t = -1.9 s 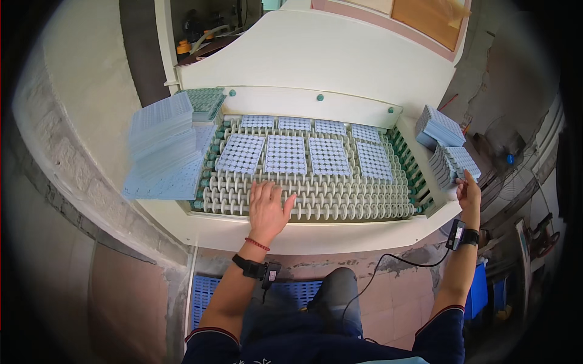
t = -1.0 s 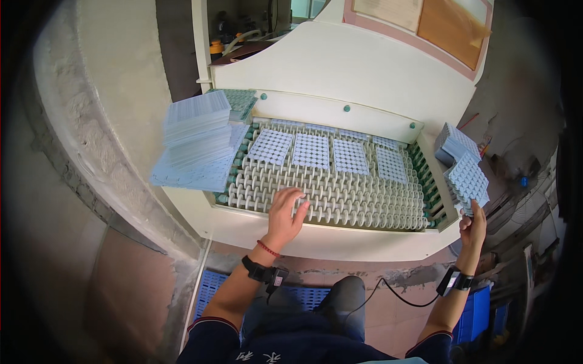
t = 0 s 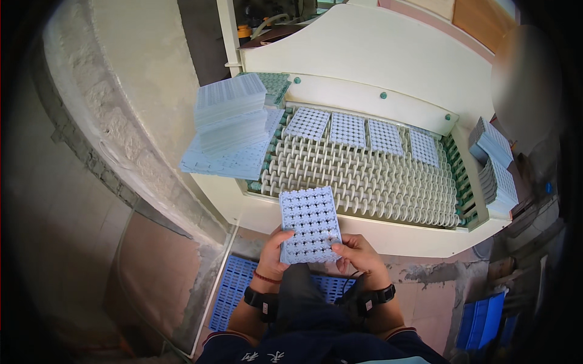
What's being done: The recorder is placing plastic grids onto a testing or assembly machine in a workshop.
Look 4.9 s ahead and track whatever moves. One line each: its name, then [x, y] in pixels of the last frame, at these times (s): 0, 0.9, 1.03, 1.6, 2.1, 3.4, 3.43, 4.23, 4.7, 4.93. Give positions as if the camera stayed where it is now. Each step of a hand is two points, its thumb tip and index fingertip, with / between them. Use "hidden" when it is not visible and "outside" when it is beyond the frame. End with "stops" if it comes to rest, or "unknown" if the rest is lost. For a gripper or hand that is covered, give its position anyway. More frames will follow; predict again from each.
stack of pale blue grids: [310, 225] [278, 244] [279, 244] [287, 236] [288, 239] [306, 241] [307, 241] [287, 241] [277, 243] [285, 241]
pale blue grid sheet: hidden [324, 188] [305, 182] [311, 142] stops
pale blue grid sheet: hidden hidden hidden [305, 222] [357, 155] stops
pale blue grid sheet: hidden hidden hidden hidden [383, 192] [402, 168] stops
pale blue grid sheet: hidden hidden hidden hidden hidden [445, 189] [447, 189] [435, 173] stops
left hand: [291, 231]/[302, 219] [252, 257]/[264, 236] [253, 258]/[262, 236] [273, 242]/[275, 229] [267, 248]/[273, 234] [286, 247]/[291, 233] [287, 247]/[292, 233] [266, 250]/[270, 237] [255, 253]/[260, 238] [263, 252]/[270, 238]
right hand: [334, 245]/[329, 245] [343, 213]/[341, 217] [325, 206]/[322, 210] [332, 235]/[331, 237] [404, 206]/[401, 213] [446, 210]/[450, 209] [441, 209]/[445, 207] [318, 186]/[328, 169] [312, 186]/[324, 169] [333, 216]/[337, 208]

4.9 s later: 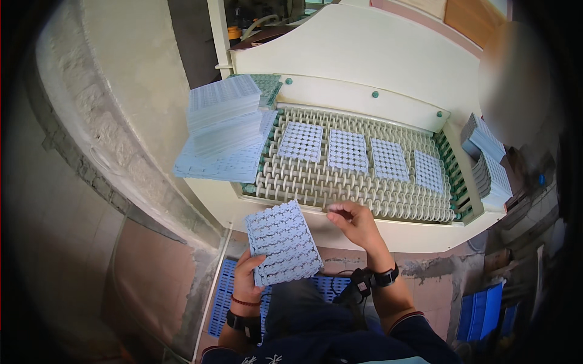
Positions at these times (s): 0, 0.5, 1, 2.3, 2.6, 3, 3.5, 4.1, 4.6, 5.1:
stack of pale blue grids: [282, 243] [301, 240] [275, 247] [289, 244] [298, 244] [290, 246] [309, 247] [307, 244] [314, 239] [336, 223]
pale blue grid sheet: hidden [311, 238] [311, 187] [313, 161] stops
pale blue grid sheet: hidden hidden hidden [353, 185] [353, 185] [352, 174] [358, 133] stops
pale blue grid sheet: hidden hidden hidden [403, 191] [427, 151] stops
pale blue grid sheet: hidden hidden hidden hidden hidden hidden [370, 226] [440, 180] [444, 165] [444, 165]
left hand: [261, 256]/[267, 241] [277, 250]/[282, 239] [248, 258]/[259, 240] [267, 251]/[275, 238] [275, 251]/[283, 238] [268, 253]/[276, 238] [290, 250]/[295, 238] [282, 249]/[293, 236] [288, 243]/[301, 236] [299, 244]/[315, 242]
right hand: [330, 217]/[334, 207] [339, 250]/[338, 253] [331, 208]/[328, 213] [416, 201]/[415, 205] [378, 210]/[385, 200] [345, 212]/[356, 198] [360, 242]/[357, 244] [441, 196]/[445, 194] [340, 260]/[337, 262] [354, 247]/[351, 247]

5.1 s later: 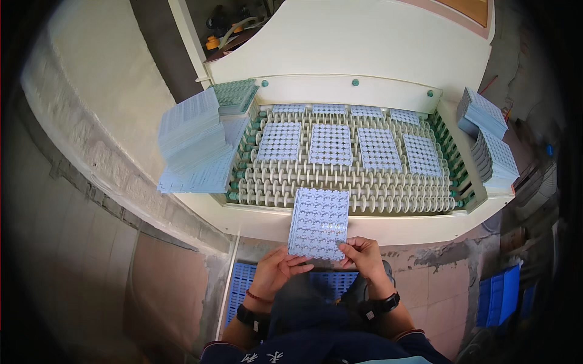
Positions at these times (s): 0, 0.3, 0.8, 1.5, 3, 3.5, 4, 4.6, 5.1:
stack of pale blue grids: [320, 223] [320, 222] [332, 208] [380, 192] hidden hidden hidden hidden hidden
pale blue grid sheet: hidden hidden [265, 212] [356, 161] stops
left hand: [282, 247]/[299, 244] [289, 247]/[298, 242] [259, 237]/[263, 229] [246, 225]/[253, 223] [281, 267]/[307, 271] [270, 266]/[293, 267] [272, 260]/[292, 269] [274, 265]/[291, 274] [269, 265]/[292, 270]
right hand: [342, 246]/[339, 246] [343, 246]/[343, 246] [355, 231]/[353, 232] [405, 209]/[403, 215] [359, 242]/[358, 233] [355, 246]/[354, 246] stops

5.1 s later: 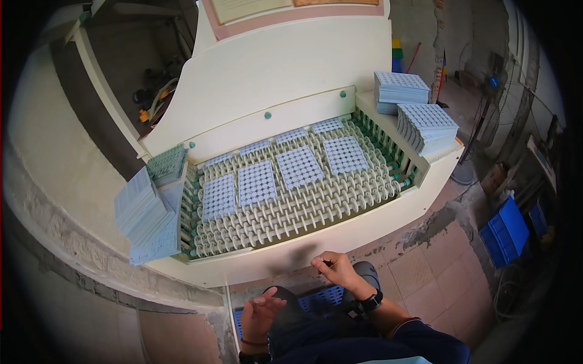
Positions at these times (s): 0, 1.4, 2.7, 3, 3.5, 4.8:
stack of pale blue grids: [427, 116] [432, 116] [440, 131] [390, 162] [254, 278] [218, 309]
left hand: [242, 302]/[262, 301] [233, 306]/[245, 309] [239, 300]/[251, 300] [237, 288]/[254, 283] [240, 290]/[256, 278] [214, 328]/[215, 309]
right hand: [315, 262]/[316, 265] [425, 130]/[441, 121] [452, 142]/[451, 145] [417, 183]/[413, 186] [285, 281]/[283, 283] [262, 248]/[263, 252]

